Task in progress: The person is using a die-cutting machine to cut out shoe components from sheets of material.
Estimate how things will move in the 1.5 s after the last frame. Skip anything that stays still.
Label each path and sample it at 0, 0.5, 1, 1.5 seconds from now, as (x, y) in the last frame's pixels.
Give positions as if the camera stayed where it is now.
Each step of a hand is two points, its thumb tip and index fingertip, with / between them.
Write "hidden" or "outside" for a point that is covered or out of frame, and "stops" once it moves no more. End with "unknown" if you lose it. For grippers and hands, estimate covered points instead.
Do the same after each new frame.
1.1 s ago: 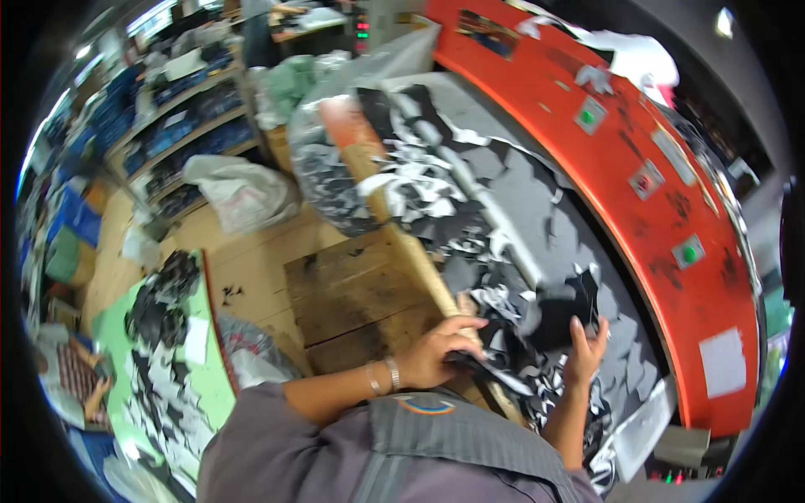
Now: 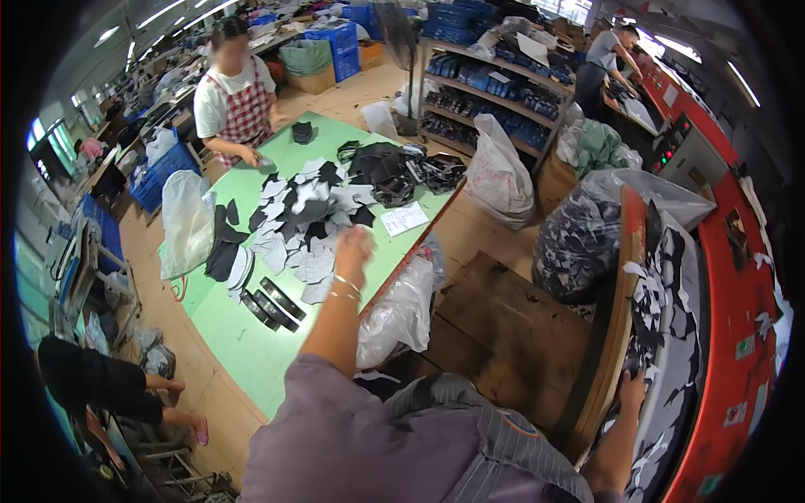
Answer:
pile of black and white fabric scraps: (649, 321) (649, 321) (644, 376) (656, 330)
black fabric piece: (633, 361) (656, 421) hidden hidden
left hand: (360, 226)/(364, 232) (558, 315)/(558, 312) (614, 346)/(631, 354) (650, 207)/(651, 204)
right hand: (625, 374)/(641, 369) (657, 427)/(660, 424) (619, 452)/(618, 472) (623, 418)/(614, 429)

